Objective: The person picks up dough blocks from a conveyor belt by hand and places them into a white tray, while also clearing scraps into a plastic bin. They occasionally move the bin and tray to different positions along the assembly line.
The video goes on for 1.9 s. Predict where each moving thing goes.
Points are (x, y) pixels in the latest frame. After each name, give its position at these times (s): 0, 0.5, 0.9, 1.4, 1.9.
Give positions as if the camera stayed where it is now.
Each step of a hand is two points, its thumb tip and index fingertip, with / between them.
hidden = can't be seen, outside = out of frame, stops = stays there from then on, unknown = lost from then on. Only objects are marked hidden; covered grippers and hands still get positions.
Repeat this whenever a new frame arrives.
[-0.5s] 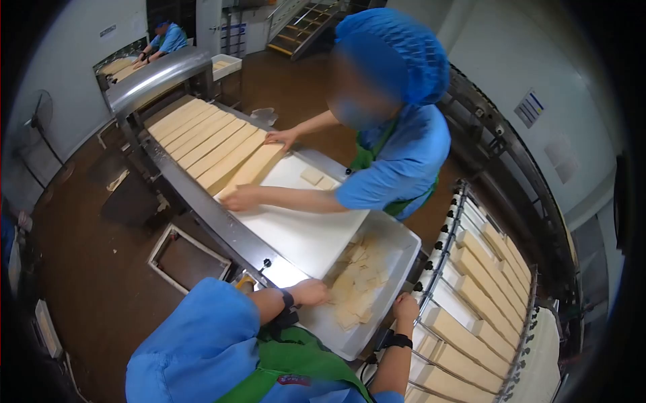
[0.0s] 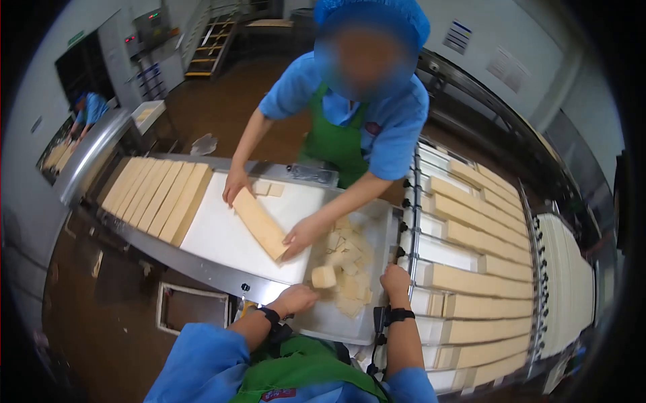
left hand: (313, 301)/(313, 300) (312, 301)/(314, 299) (313, 301)/(310, 300) (313, 300)/(311, 300) (259, 277)/(264, 273)

